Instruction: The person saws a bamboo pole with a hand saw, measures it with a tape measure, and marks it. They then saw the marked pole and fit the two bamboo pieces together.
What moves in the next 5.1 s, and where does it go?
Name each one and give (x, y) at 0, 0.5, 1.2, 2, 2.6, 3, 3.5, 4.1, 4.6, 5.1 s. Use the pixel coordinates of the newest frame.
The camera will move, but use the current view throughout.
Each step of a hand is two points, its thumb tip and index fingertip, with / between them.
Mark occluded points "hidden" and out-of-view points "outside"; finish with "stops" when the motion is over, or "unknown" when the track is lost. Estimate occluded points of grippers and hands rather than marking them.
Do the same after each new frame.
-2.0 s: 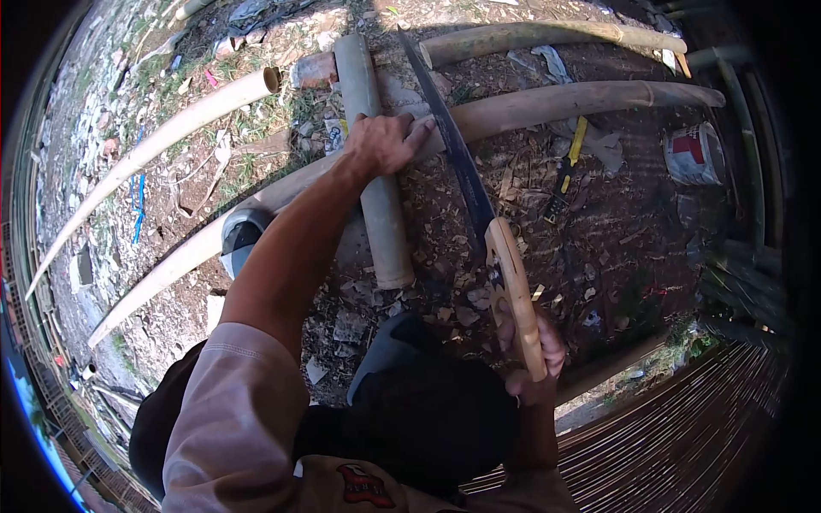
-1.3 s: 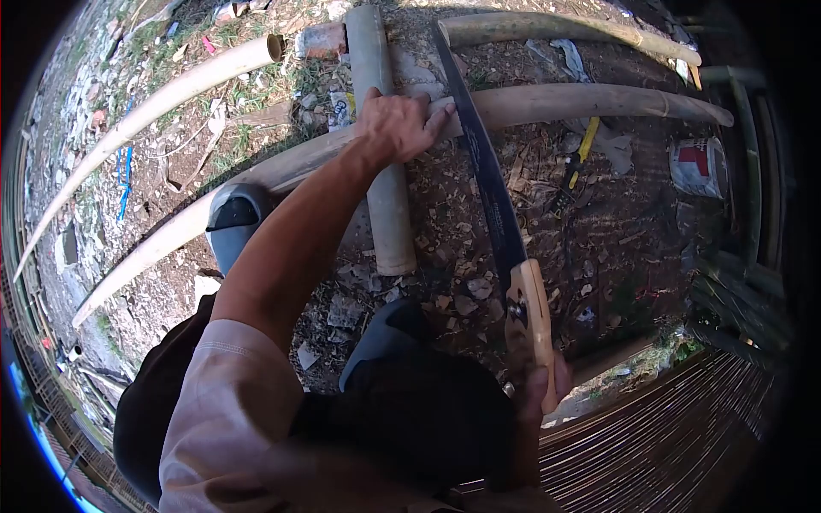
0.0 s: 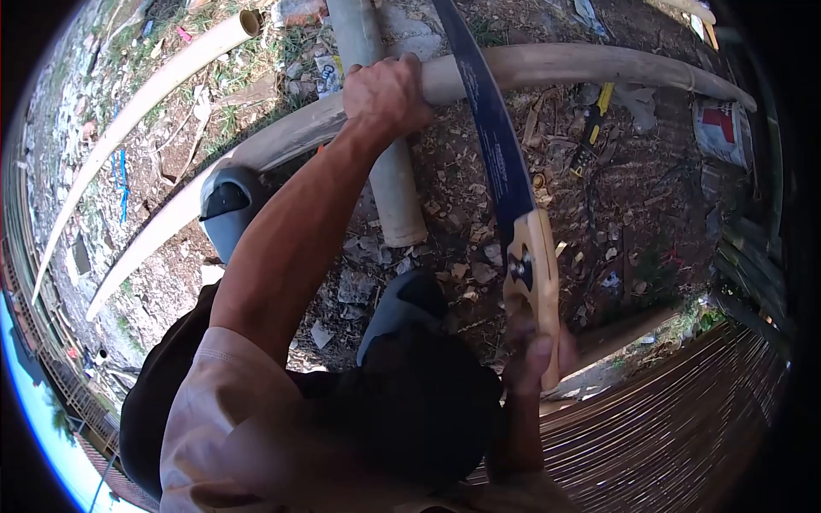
hand saw with wooden handle: (511, 186) (487, 92) (489, 163) (481, 112) (491, 217) (492, 238) (496, 201) (461, 111) (484, 223) (489, 231)
long pale bamboo pole: (362, 103) (357, 102) (357, 103) (358, 105) (345, 101) stops
left hand: (417, 108)/(407, 81) (420, 106)/(400, 77) (416, 103)/(400, 78) (421, 112)/(401, 77) (406, 106)/(391, 76) (397, 101)/(386, 77) (407, 97)/(393, 69) (409, 113)/(388, 77) (404, 98)/(387, 75) (399, 96)/(386, 71)
right hand: (545, 338)/(520, 319) (510, 205)/(503, 235) (503, 280)/(496, 285) (494, 208)/(494, 217) (502, 344)/(501, 313) (505, 349)/(492, 328) (516, 327)/(509, 301) (465, 208)/(474, 226) (510, 352)/(498, 306) (506, 362)/(502, 316)

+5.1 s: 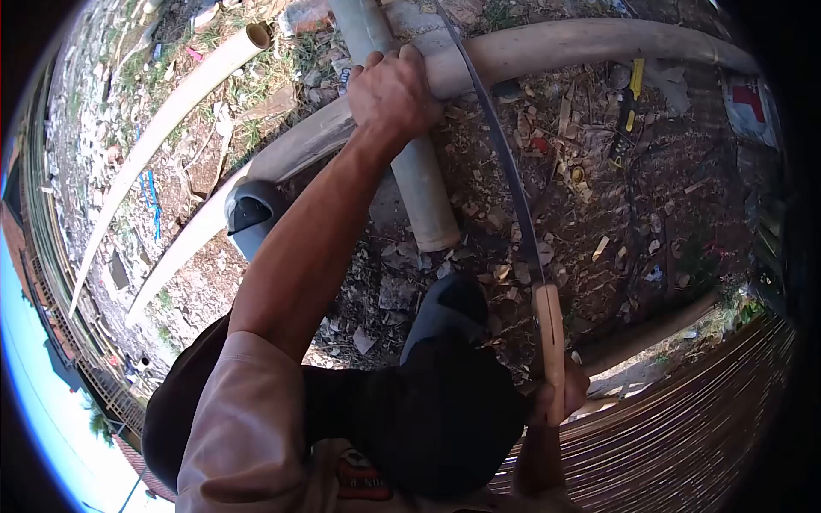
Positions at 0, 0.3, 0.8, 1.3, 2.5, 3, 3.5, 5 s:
hand saw with wooden handle: (529, 237) (561, 207) (537, 266) (509, 235) (477, 198) (514, 234) (511, 223) (641, 210)
long pale bamboo pole: (366, 105) (368, 102) (370, 107) (338, 129) (329, 117) (352, 99) (344, 92) (213, 123)
left hand: (423, 97)/(406, 71) (431, 89)/(400, 63) (428, 91)/(400, 63) (414, 105)/(404, 83) (401, 83)/(390, 63) (421, 97)/(409, 64) (408, 84)/(383, 76) (321, 101)/(330, 63)
right hand: (547, 377)/(544, 326) (529, 305)/(530, 283) (545, 377)/(537, 351) (545, 366)/(540, 340) (533, 306)/(529, 284) (545, 357)/(539, 323) (541, 356)/(535, 329) (563, 305)/(588, 296)

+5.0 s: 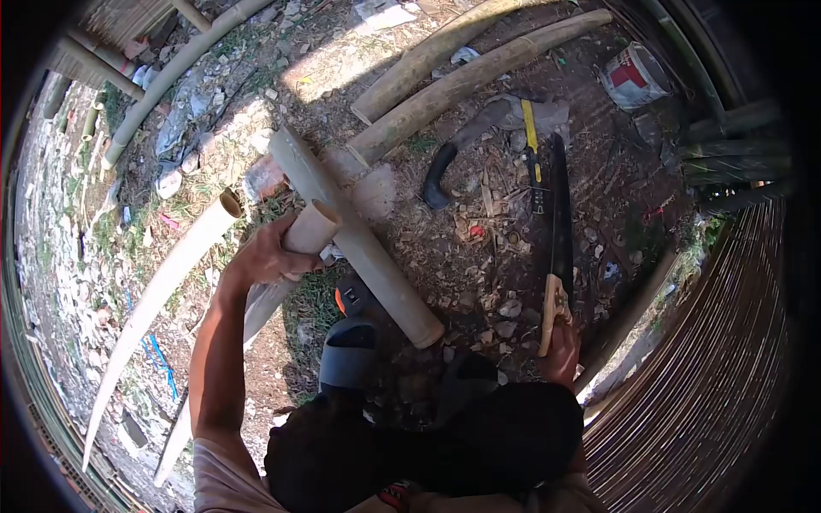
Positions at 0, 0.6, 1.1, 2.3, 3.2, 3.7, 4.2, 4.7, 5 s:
hand saw with wooden handle: (561, 250) (499, 220) (499, 220) (558, 223) (559, 231) (559, 231) (566, 241) stops
long pale bamboo pole: (260, 305) (162, 335) (154, 339) stops
short grey-green bamboo piece: (357, 240) (357, 240) (352, 231) (355, 235) (337, 230) (317, 254) (256, 260) (286, 156) (395, 138)
black and orange tape measure: (350, 300) (350, 300) (354, 294) (245, 225) (245, 225) (245, 225) hidden hidden hidden
left hand: (322, 269)/(312, 232) (200, 258)/(183, 234) (360, 314)/(347, 272) (364, 239)/(336, 237) (347, 243)/(339, 227) (312, 242)/(301, 231) (251, 245)/(251, 241) (385, 126)/(310, 120) (519, 125)/(467, 94)
right hand: (542, 336)/(556, 321) (428, 280)/(440, 236) (405, 317)/(433, 290) (555, 305)/(572, 301) (389, 318)/(406, 259) (488, 311)/(504, 289) (544, 329)/(557, 324) stops

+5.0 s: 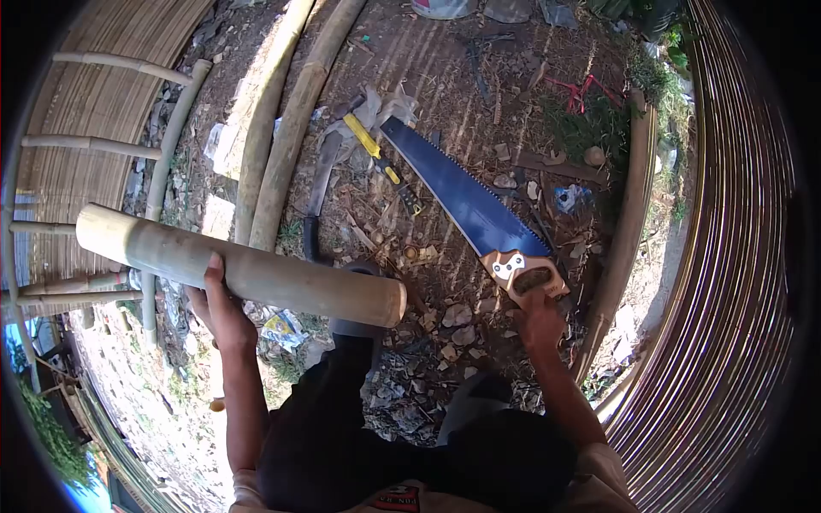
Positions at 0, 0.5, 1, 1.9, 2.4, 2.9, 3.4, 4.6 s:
hand saw with wooden handle: (481, 215) (468, 203) (493, 197) (537, 46) (546, 56) stops
brown bamboo section with end node: (295, 115) (295, 115) (295, 115) (295, 115) (295, 115) (295, 115) (295, 115) (310, 208)
short grey-green bamboo piece: (237, 269) (308, 154) (271, 189) (245, 202) (257, 174) (267, 168) (278, 132) (447, 31)
white and red paint bucket: (444, 6) (444, 6) (444, 6) (444, 6) outside outside stops
left hand: (210, 260)/(201, 249) (293, 130)/(287, 123) (245, 174)/(260, 166) (267, 200)/(269, 197) (251, 162)/(251, 163) (258, 153)/(255, 151) (286, 99)/(270, 115) (261, 396)/(228, 377)
right hand: (512, 314)/(532, 297) (520, 305)/(522, 288) (532, 299)/(544, 288) (540, 24)/(575, 7) outside outside (352, 152)/(356, 86) (410, 45)/(420, 7)

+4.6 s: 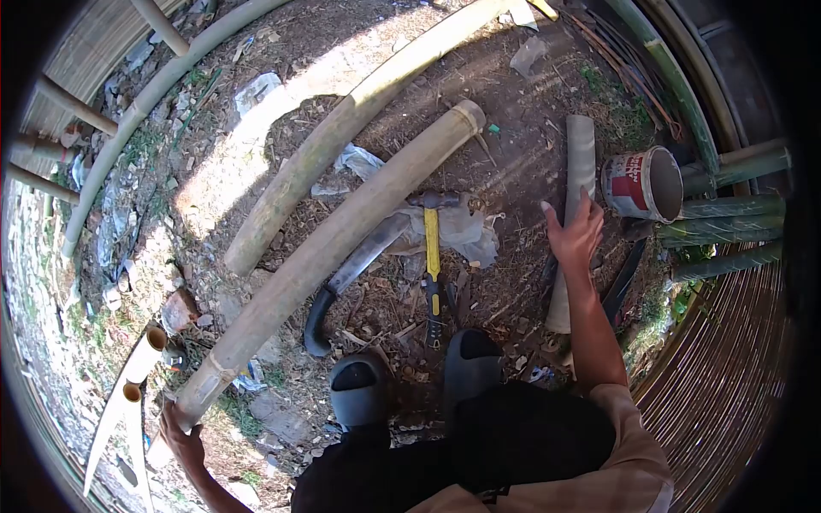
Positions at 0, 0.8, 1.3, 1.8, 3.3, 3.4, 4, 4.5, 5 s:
brown bamboo section with end node: (321, 254) (277, 263) (289, 285) (274, 288) (287, 353) (294, 362) (286, 331) (264, 336) (245, 322)
short grey-green bamboo piece: (577, 218) (556, 216) (492, 184) (492, 184) (492, 184) (492, 184) (462, 208) (453, 216) (452, 209)
yellow and black hammer: (432, 260) (432, 260) (432, 260) (431, 263) (567, 209) stops
left hand: (202, 429)/(169, 400) (297, 280)/(269, 243) (309, 298)/(280, 263) (292, 279)/(267, 258) (316, 337)/(286, 314) (321, 346)/(296, 323) (296, 352)/(261, 322) (285, 333)/(248, 310) (278, 316)/(237, 289)
right hand: (547, 210)/(586, 188) (537, 244)/(577, 219) (465, 250)/(485, 233) (425, 290)/(448, 261) (509, 231)/(522, 203) (505, 233)/(518, 203) (467, 251)/(488, 211) (450, 256)/(473, 214) (455, 251)/(482, 212)

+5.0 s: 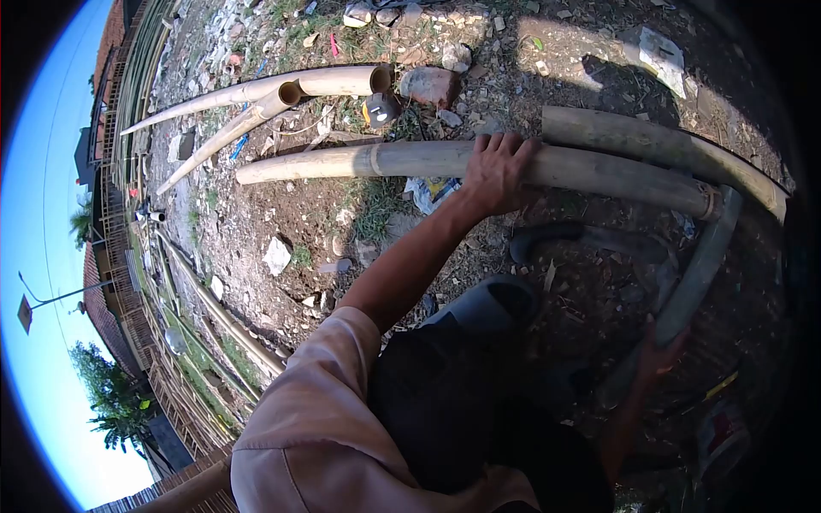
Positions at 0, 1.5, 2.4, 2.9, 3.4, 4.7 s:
brown bamboo section with end node: (488, 163) (494, 225) (472, 232) (479, 228) (474, 237) (455, 247)
short grey-green bamboo piece: (684, 298) (682, 315) (687, 301) stops
left hand: (537, 199)/(537, 142) (526, 256)/(536, 208) (511, 262)/(538, 211) (513, 266)/(537, 214) (507, 259)/(518, 221) (496, 267)/(506, 228)
right hand: (652, 319)/(688, 323) (653, 319)/(690, 325) (734, 366)/(759, 339) (711, 354)/(732, 334) (692, 345)/(716, 324) (673, 337)/(688, 322)

